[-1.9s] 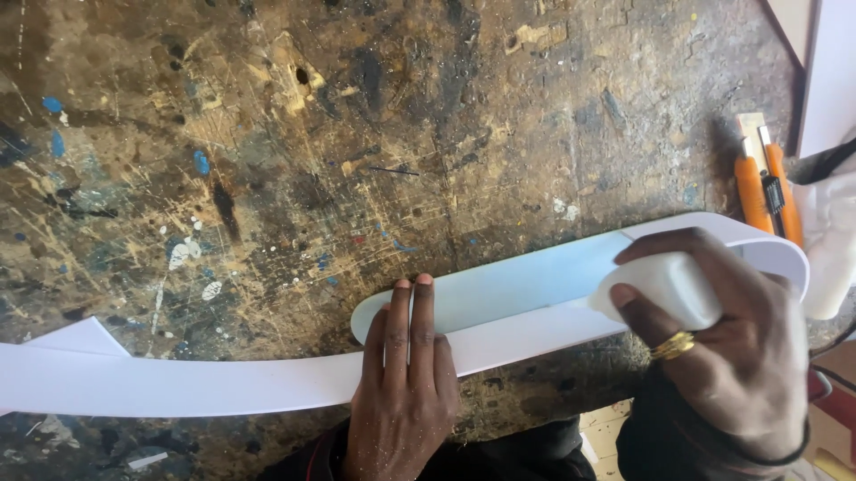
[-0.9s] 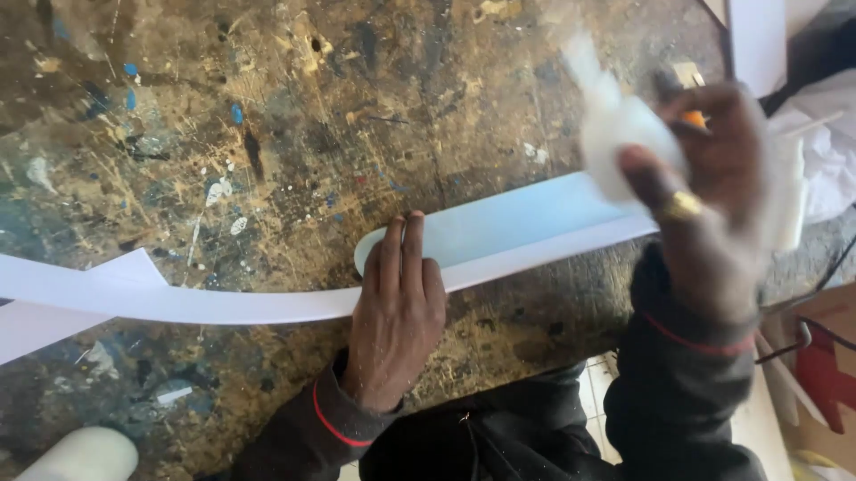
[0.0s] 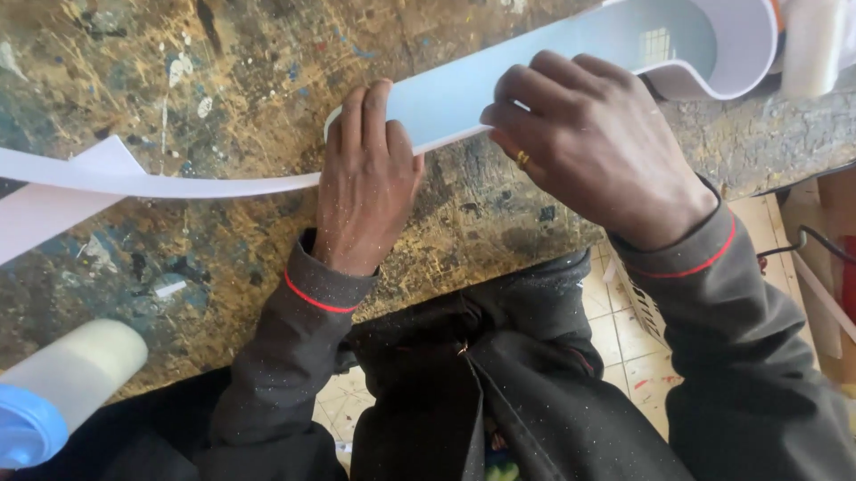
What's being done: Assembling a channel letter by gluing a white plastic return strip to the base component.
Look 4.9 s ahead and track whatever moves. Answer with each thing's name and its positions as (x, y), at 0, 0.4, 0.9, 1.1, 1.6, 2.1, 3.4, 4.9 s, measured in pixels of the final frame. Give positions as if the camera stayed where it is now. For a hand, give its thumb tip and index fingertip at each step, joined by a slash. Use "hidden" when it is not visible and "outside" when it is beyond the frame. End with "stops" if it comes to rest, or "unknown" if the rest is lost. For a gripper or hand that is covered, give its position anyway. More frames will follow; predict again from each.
pale blue channel letter base: (515, 64) (516, 62) (464, 88) (525, 52) (539, 60) (528, 62) (579, 56) (582, 54)
long white plastic return strip: (301, 180) (306, 181) (304, 180) (304, 178) (302, 177) (299, 180) (354, 168) (304, 173)
white spray bottle: (812, 47) (812, 47) (812, 47) (812, 47) (812, 47) (817, 16) outside outside
left hand: (418, 143)/(393, 129) (422, 140)/(395, 137) (412, 131)/(397, 142) (419, 138)/(396, 145) (407, 147)/(393, 156) (414, 138)/(399, 144) (466, 123)/(449, 127) (423, 163)/(411, 150)
right hand: (499, 116)/(513, 122) (512, 112)/(526, 144) (522, 103)/(543, 135) (517, 100)/(532, 139) (688, 142)/(710, 88) (737, 68)/outside (613, 88)/(639, 29) (547, 119)/(553, 152)

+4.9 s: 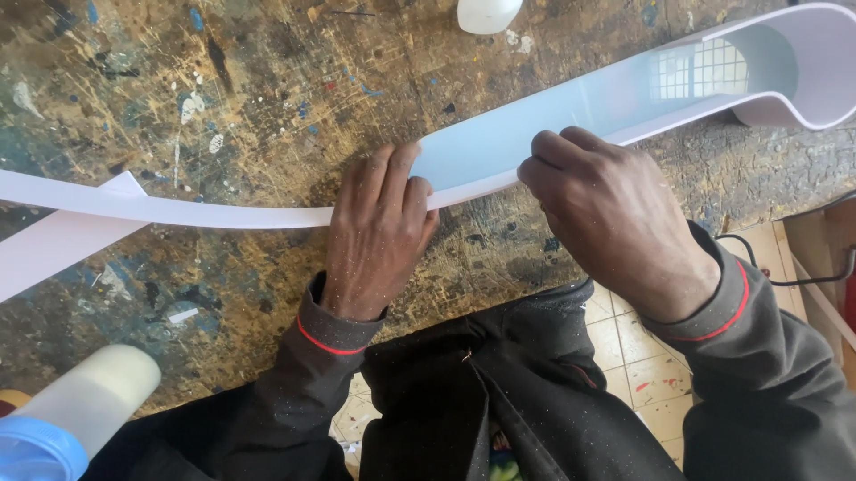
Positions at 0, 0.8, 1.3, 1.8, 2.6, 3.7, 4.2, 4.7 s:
pale blue channel letter base: (588, 104) (573, 107) (575, 109) (582, 107) (510, 131) (572, 68) (568, 65) (558, 61)
long white plastic return strip: (314, 216) (318, 217) (325, 217) (328, 221) (323, 224) (339, 218) (338, 212) (333, 210)
small translucent glue bottle: (487, 12) hidden hidden hidden outside (531, 103) (509, 99) (548, 88)
left hand: (430, 200)/(419, 191) (427, 189)/(421, 197) (442, 185)/(430, 184) (439, 190)/(427, 188) (420, 183)/(416, 208) (432, 183)/(427, 209) (429, 175)/(427, 200) (421, 171)/(420, 209)
right hand: (553, 166)/(560, 198) (553, 163)/(557, 199) (547, 161)/(555, 199) (551, 166)/(556, 197) (499, 29)/outside (487, 104)/(501, 103) (462, 106)/(474, 99) (502, 94)/(518, 93)

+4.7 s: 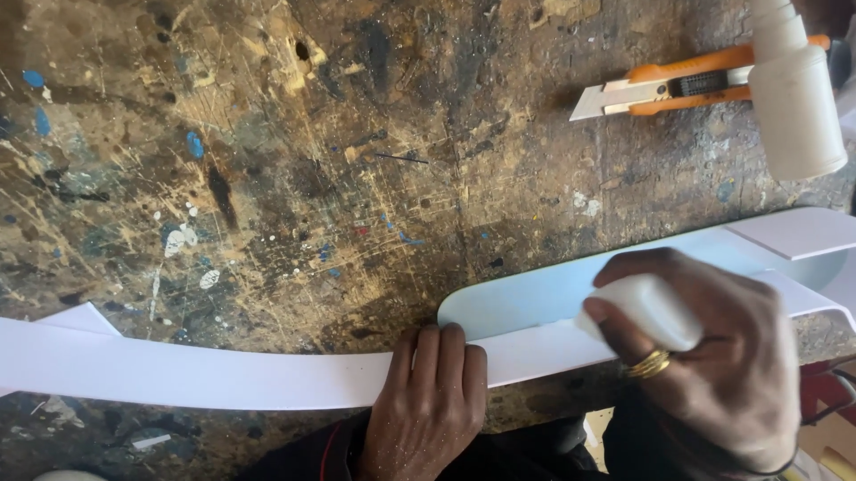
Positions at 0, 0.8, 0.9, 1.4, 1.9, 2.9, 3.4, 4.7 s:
pale blue channel letter base: (642, 250) (713, 287) (693, 294) (695, 306) (633, 297) (661, 297) (690, 308) (683, 299)
long white plastic return strip: (361, 379) (348, 384) (351, 385) (345, 393) (345, 387) (351, 419) (352, 426) (318, 413)
small translucent glue bottle: (645, 313) (558, 270) (547, 262) (524, 212) (529, 205) stops
left hand: (469, 344)/(461, 377) (467, 343)/(459, 366) (469, 348)/(459, 364) (472, 351)/(465, 347) (474, 355)/(452, 362) (475, 352)/(457, 369) (474, 361)/(464, 379) (441, 374)/(443, 361)
right hand: (589, 307)/(601, 295) (539, 289)/(601, 210) (517, 264)/(545, 214) (516, 230)/(558, 172) (635, 402)/(785, 371) (774, 355)/(802, 325) (765, 343)/(799, 313) (565, 377)/(554, 387)

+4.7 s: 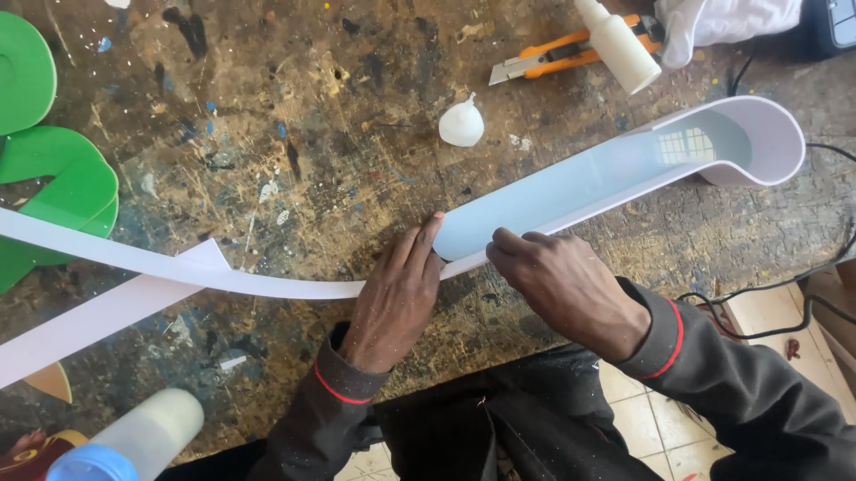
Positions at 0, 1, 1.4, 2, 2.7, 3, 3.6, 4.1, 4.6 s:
pale blue channel letter base: (588, 180) (583, 190) (586, 195) (595, 153) (597, 160) stops
long white plastic return strip: (341, 290) (360, 297) (377, 337) (412, 354) (408, 361) (363, 381) (369, 309) (388, 284) (409, 231)
left hand: (431, 273)/(432, 264) (464, 264)/(449, 267) (480, 297)/(459, 299) (512, 290)/(496, 295) (511, 307)/(507, 297) (471, 335)/(482, 316) (459, 309)/(486, 300) (461, 297)/(489, 296) (466, 285)/(495, 284)
right hand: (521, 260)/(515, 271) (685, 186)/(704, 147) (657, 175)/(679, 154) (596, 208)/(658, 164) (548, 250)/(571, 221) (545, 259)/(578, 221) (550, 271)/(592, 201) (553, 270)/(592, 202) (546, 268)/(594, 196)

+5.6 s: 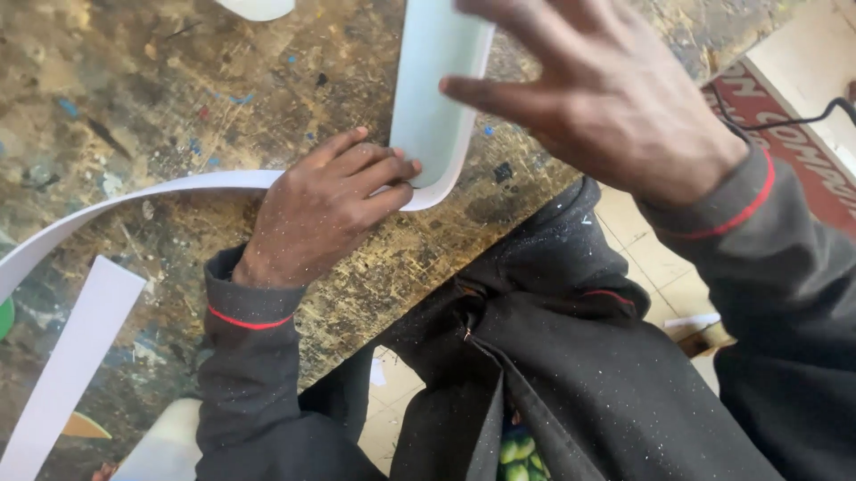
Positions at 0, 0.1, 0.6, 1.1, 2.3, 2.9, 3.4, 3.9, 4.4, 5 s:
pale blue channel letter base: (435, 53) (427, 70) (425, 73) (420, 85) (415, 114) (414, 117) (416, 117) (414, 116) (413, 114) (419, 80)
left hand: (392, 192)/(409, 182) (391, 191)/(408, 178) (393, 189)/(409, 175) (396, 180)/(406, 168) (399, 180)/(404, 163) (395, 167)/(396, 171) (397, 174)/(401, 164) (395, 172)/(400, 164) (394, 170)/(398, 163) (392, 176)/(395, 178)
right hand: (503, 84)/(461, 72) (476, 106)/(459, 110) (461, 157)/(455, 145) (460, 150)/(455, 142) (467, 141)/(456, 141) (476, 145)/(457, 138) (473, 141)/(457, 138) (468, 139)/(458, 139) (464, 140)/(458, 140) unknown

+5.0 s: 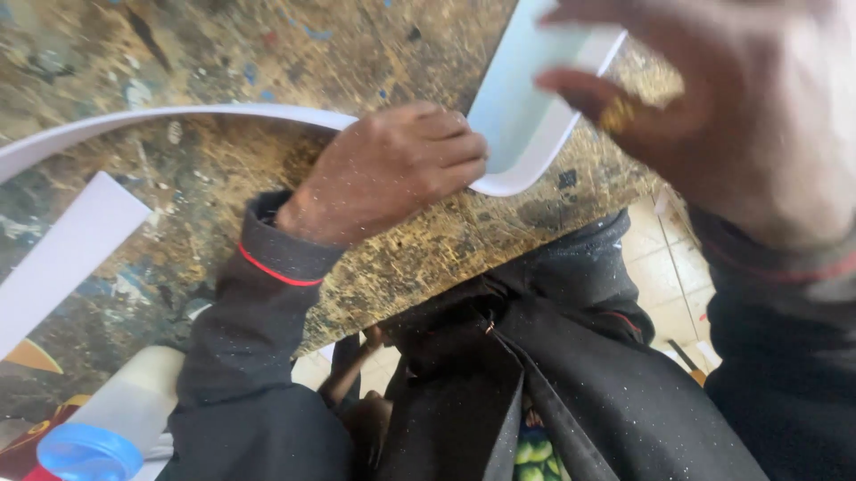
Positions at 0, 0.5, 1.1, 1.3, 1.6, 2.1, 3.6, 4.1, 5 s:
pale blue channel letter base: (522, 67) (512, 104) outside outside outside outside (527, 23) (531, 76) (519, 96)
long white plastic return strip: (314, 118) (322, 118) (347, 128) (347, 125) (348, 125) (345, 127) (301, 117) (306, 122) (304, 113)
small translucent glue bottle: hidden hidden (588, 80) (559, 100) (562, 115) (554, 110) (447, 5) (447, 5) hidden
left hand: (461, 159)/(466, 163) (461, 158)/(464, 167) (475, 148)/(462, 174) (476, 146)/(466, 166) (474, 148)/(462, 170) (470, 148)/(459, 169) (460, 162)/(461, 167) stops

